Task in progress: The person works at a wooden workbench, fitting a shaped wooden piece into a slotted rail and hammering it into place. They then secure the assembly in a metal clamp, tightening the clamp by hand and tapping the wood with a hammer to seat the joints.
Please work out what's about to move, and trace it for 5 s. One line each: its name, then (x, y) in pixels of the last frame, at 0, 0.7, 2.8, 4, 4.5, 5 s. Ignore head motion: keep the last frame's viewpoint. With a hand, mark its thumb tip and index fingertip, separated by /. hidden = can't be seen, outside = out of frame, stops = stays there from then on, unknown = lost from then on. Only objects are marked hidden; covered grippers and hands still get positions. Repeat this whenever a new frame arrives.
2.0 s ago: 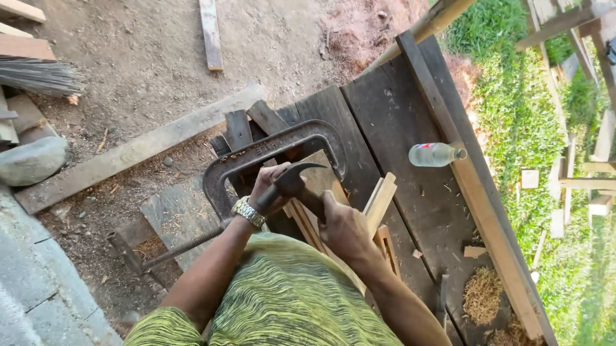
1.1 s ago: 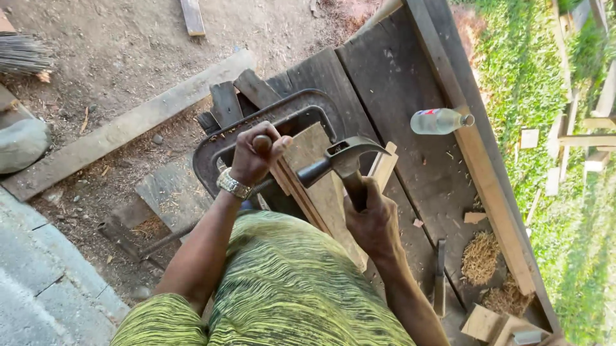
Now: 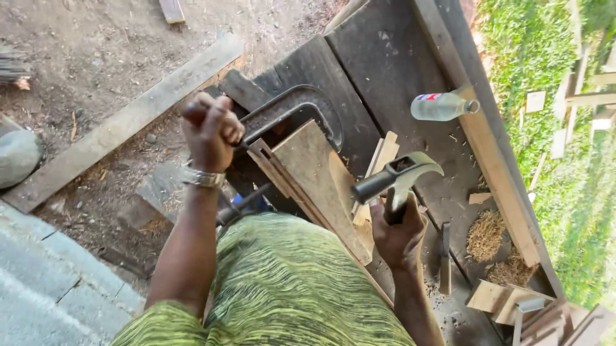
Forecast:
claw hammer: (398, 185) (391, 220) (560, 282) (386, 172) (382, 173) (377, 174)
chisel with dark red handle: (197, 115) (242, 117) (379, 148) stops
chisel with light wooden handle: (446, 259) (446, 259) (464, 253) (296, 138) stops
left hand: (222, 98)/(217, 113) (264, 108)/(258, 117) (437, 267)/(466, 255) (316, 163)/(304, 144) stops
right hand: (374, 200)/(385, 196) (365, 235)/(374, 232) (493, 271)/(511, 269) (370, 202)/(385, 183) (368, 204)/(380, 181) (362, 205)/(375, 180)

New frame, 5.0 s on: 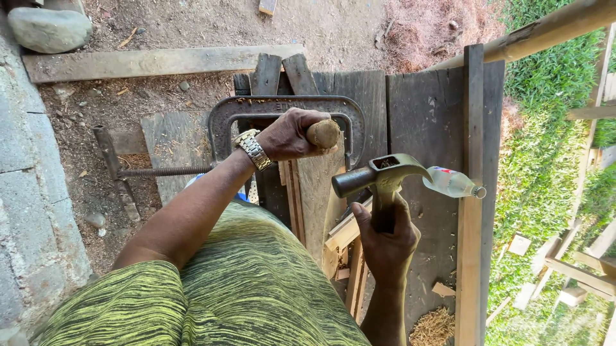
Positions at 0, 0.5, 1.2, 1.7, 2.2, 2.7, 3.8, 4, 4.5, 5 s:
claw hammer: (384, 184) (377, 169) (338, 148) (325, 148) (319, 156) (309, 144) (302, 142) (322, 217) (303, 147) (354, 156)
chisel with light wooden handle: (321, 135) (323, 139) hidden hidden hidden hidden hidden (289, 140) (291, 132) (293, 125)
left hand: (331, 154)/(330, 136) (330, 156)/(326, 141) (327, 155)/(329, 139) (311, 156)/(309, 146) (302, 148)/(308, 137) (297, 146)/(301, 140) (299, 146)/(304, 136) (307, 152)/(300, 144) (297, 155)/(304, 138) (313, 146)/(309, 152)
right hand: (357, 206)/(379, 189) (350, 194)/(372, 179) (341, 183)/(353, 159) (343, 183)/(349, 155) (337, 181)/(345, 159) (330, 181)/(338, 163) (328, 181)/(331, 167) (316, 193)/(330, 184) (326, 184)/(332, 172) (345, 188)/(362, 174)

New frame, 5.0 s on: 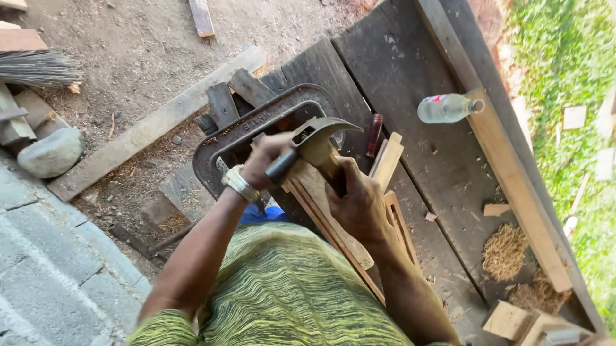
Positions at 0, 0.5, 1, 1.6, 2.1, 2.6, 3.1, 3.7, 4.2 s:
claw hammer: (320, 149) (347, 154) (335, 162) (310, 155) (278, 158) (259, 162) (269, 188) (272, 165) (275, 162)
chisel with light wooden handle: (262, 142) (276, 139) (278, 144) (273, 147) (266, 153) (260, 158) (254, 163) (252, 153) (250, 145)
left hand: (289, 150)/(289, 158) (303, 149)/(288, 146) (302, 153)/(287, 151) (292, 155)/(283, 153) (277, 160)/(275, 153) (277, 163)/(272, 156) (280, 163)/(272, 161) (271, 149)/(271, 147) (270, 156)/(265, 133)
right hand: (328, 181)/(334, 162) (345, 180)/(360, 162) (339, 188)/(350, 167) (323, 186)/(330, 171) (320, 185)/(314, 166) (300, 176)/(303, 164) (290, 190)/(297, 178) (307, 186)/(307, 165) (306, 185)/(304, 164)

